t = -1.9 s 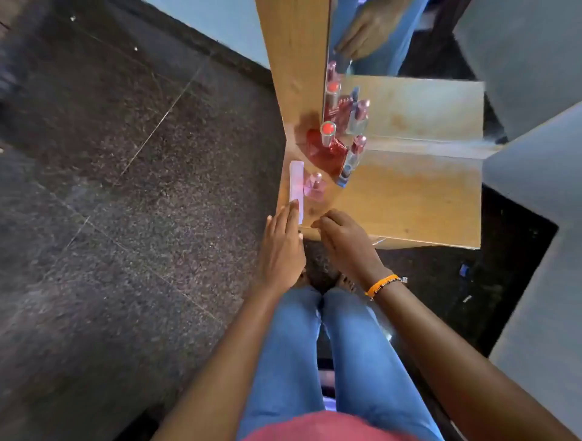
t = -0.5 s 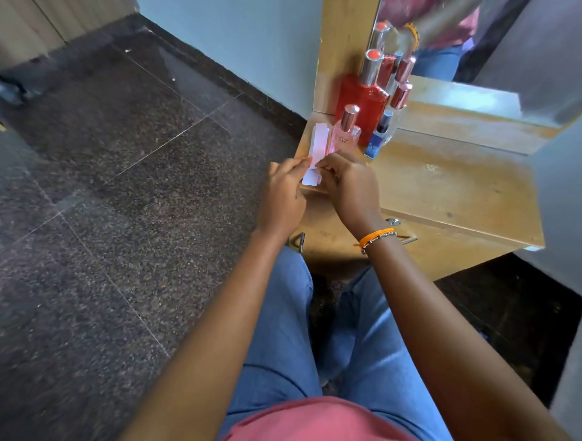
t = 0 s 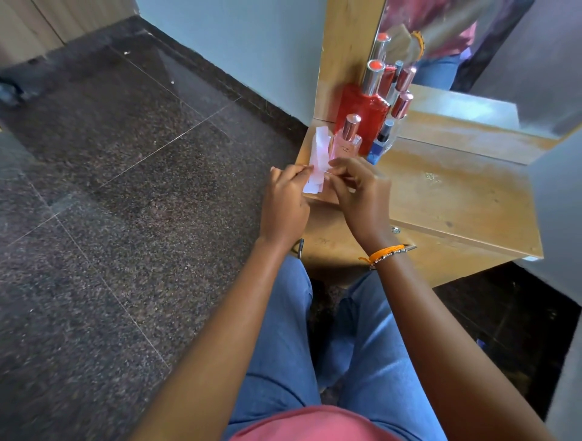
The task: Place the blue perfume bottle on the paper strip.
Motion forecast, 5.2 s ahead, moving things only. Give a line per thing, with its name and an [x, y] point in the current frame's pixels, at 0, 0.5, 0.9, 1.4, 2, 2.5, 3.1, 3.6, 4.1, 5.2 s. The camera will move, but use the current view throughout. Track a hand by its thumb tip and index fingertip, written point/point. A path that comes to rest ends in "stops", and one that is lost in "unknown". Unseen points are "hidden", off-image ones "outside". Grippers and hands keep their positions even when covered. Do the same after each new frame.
small blue perfume bottle: [377, 150] [377, 150] [377, 150] [377, 150] [378, 150] [396, 185] [401, 213] [403, 207] [446, 200] [461, 211]
small clear plastic cap: [387, 127] [387, 127] [387, 127] [387, 127] [387, 128] [420, 160] [448, 174] hidden hidden hidden
white paper strip: [320, 157] [351, 143] [376, 169] [420, 177] [441, 178] [470, 180] [470, 180] [470, 180] [454, 176] [454, 193]
left hand: [290, 190]/[307, 162] [291, 187]/[308, 163] [340, 161]/[345, 181] [373, 188]/[383, 198] [365, 182]/[381, 189] [401, 188]/[406, 173] [410, 185]/[426, 207] [410, 197]/[419, 188] [410, 170]/[415, 154] [404, 177]/[406, 171]
right hand: [332, 174]/[332, 169] [364, 160]/[365, 166] [373, 200]/[372, 207] [399, 210]/[399, 201] [379, 152]/[385, 138] [409, 175]/[417, 172] [442, 169]/[446, 166] [448, 205]/[452, 186] [442, 204]/[454, 182] [465, 195]/[462, 157]

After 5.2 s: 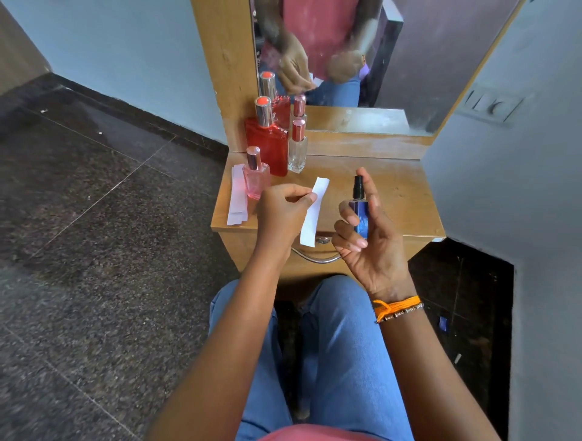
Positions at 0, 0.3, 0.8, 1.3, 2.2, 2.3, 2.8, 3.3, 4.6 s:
small blue perfume bottle: [359, 216] [358, 221] [344, 213] [343, 214] [349, 212] [358, 210] [374, 205] stops
white paper strip: [314, 212] [317, 214] [320, 217] [319, 220] [325, 221] [324, 225] [333, 209] [341, 196] [339, 198]
left hand: [311, 193]/[313, 188] [317, 194]/[316, 187] [324, 206]/[326, 196] [324, 208]/[326, 198] [328, 212]/[326, 202] [326, 211]/[325, 201] [331, 201]/[325, 189] [334, 188]/[330, 175] [334, 199]/[336, 180]
right hand: [359, 201]/[349, 169] [356, 204]/[340, 178] [347, 193]/[329, 191] [347, 194]/[331, 191] [354, 189]/[338, 187] [366, 185]/[351, 181] [351, 204]/[365, 192] [358, 204]/[365, 200] [353, 192]/[345, 196]

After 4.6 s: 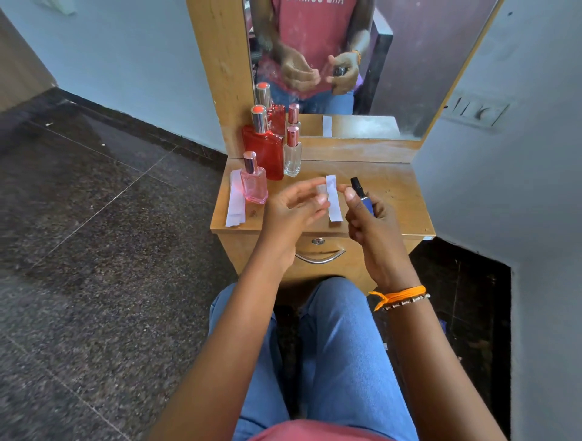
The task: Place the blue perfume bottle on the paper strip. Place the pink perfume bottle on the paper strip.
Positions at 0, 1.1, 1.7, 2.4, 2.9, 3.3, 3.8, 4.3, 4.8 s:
small blue perfume bottle: [366, 204] [357, 204] [337, 170] stops
small clear plastic cap: [321, 190] [354, 185] [342, 151] stops
white paper strip: hidden hidden hidden hidden [234, 194] [234, 194] [231, 193] [231, 192] [237, 182]
left hand: [326, 199]/[328, 181] [314, 203]/[327, 196] [328, 216]/[335, 202] [305, 213]/[317, 213] [209, 223]/[218, 202] [211, 215]/[224, 199] [215, 212]/[223, 194] [235, 200]/[233, 204] [227, 205]/[232, 193]
right hand: [343, 192]/[337, 196] [344, 200]/[354, 177] [336, 177]/[332, 160] [345, 180]/[350, 170] [239, 221]/[237, 205] [243, 214]/[240, 211] [240, 207]/[241, 208] [243, 197]/[247, 199] [262, 195]/[265, 197]

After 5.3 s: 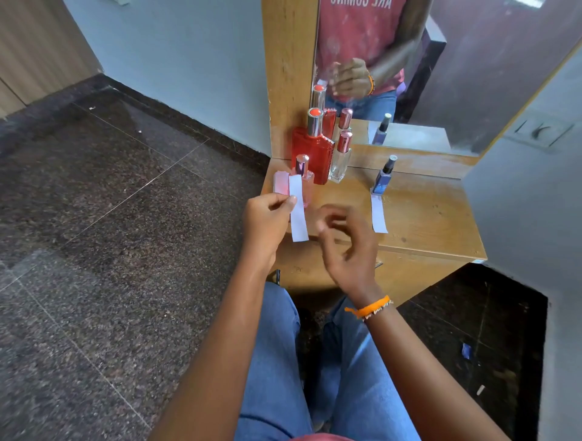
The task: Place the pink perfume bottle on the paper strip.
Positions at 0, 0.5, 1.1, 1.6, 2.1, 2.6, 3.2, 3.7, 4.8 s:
pink perfume bottle: [305, 186] [323, 183] [379, 205] [368, 222] [383, 222] [398, 220] [403, 218] [399, 223] [388, 221]
metallic rose-pink cap: [302, 165] [332, 165] [391, 179] [369, 172] [329, 195] hidden hidden hidden hidden
white paper strip: [297, 208] [307, 215] [356, 213] [376, 224] [376, 224] [383, 199] [383, 202] [392, 219] [382, 242]
left hand: [292, 198]/[300, 203] [305, 205]/[304, 203] [346, 203]/[349, 200] [371, 155]/[386, 164] [335, 200]/[334, 191] [349, 197]/[345, 190] [350, 200]/[348, 194] [366, 197]/[366, 193] [367, 207]/[367, 192]
right hand: [318, 219]/[319, 211] [325, 187]/[331, 173] [380, 203]/[387, 186] [368, 205]/[350, 203] [382, 208]/[372, 201] [397, 204]/[387, 197] [405, 201]/[392, 195] [393, 204]/[403, 171] [378, 225]/[379, 188]

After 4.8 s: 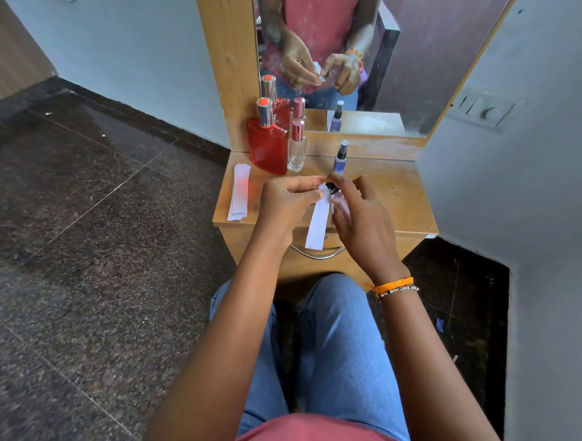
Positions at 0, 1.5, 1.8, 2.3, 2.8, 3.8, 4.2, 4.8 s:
pink perfume bottle: [341, 204] [374, 174] [379, 174] [362, 185] [341, 198] [375, 196] [369, 162] [361, 166]
metallic rose-pink cap: hidden [291, 187] [294, 181] [294, 179] [315, 177] [396, 164] [379, 140] [369, 144]
white paper strip: [318, 219] [357, 198] stops
left hand: [321, 191]/[320, 177] [303, 195]/[299, 169] [296, 189]/[296, 174] [285, 186]/[290, 170] [310, 181]/[331, 165] [326, 196]/[333, 182] [294, 202]/[281, 175] [293, 207]/[278, 178]
right hand: [333, 208]/[330, 173] [361, 182]/[370, 173] [362, 181]/[372, 175] [347, 190]/[354, 181] [325, 206]/[329, 190] [381, 180]/[399, 146] [361, 164]/[380, 130] [350, 167]/[383, 129]

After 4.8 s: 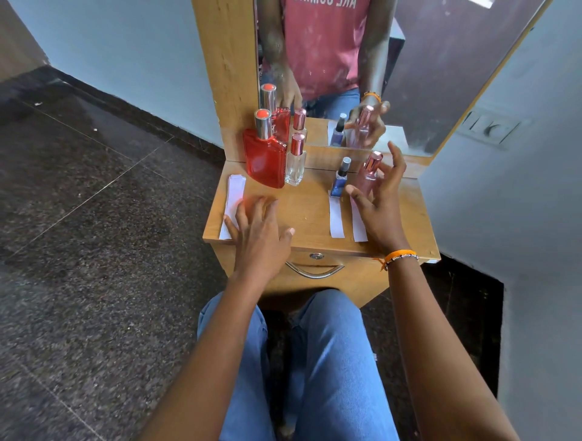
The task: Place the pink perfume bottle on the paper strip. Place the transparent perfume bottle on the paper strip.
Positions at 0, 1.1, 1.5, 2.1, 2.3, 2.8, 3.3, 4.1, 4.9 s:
transparent perfume bottle: [295, 168] [295, 168] [295, 168] [295, 168] [295, 168] [295, 168] [295, 167] [294, 215] [280, 216]
metallic dark pink cap: [297, 145] [297, 145] [297, 145] [297, 145] [297, 145] [297, 145] [297, 143] [297, 185] [309, 194]
white paper strip: hidden [225, 201] [225, 198] [225, 202] [232, 200] [282, 223] [287, 232] stops
left hand: [290, 224]/[275, 193] [232, 224]/[230, 203] [231, 221]/[228, 200] [231, 220]/[231, 197] [228, 219]/[230, 199] [249, 212]/[247, 194] [264, 215]/[271, 199] [301, 205]/[307, 201] [278, 204]/[283, 200]
right hand: [351, 185]/[387, 147] [235, 202]/[242, 199] [236, 202]/[242, 201] [241, 198]/[241, 197] [253, 199]/[249, 197] [291, 215]/[293, 212] [300, 176]/[309, 146] [290, 220]/[297, 195] [317, 199]/[308, 186]

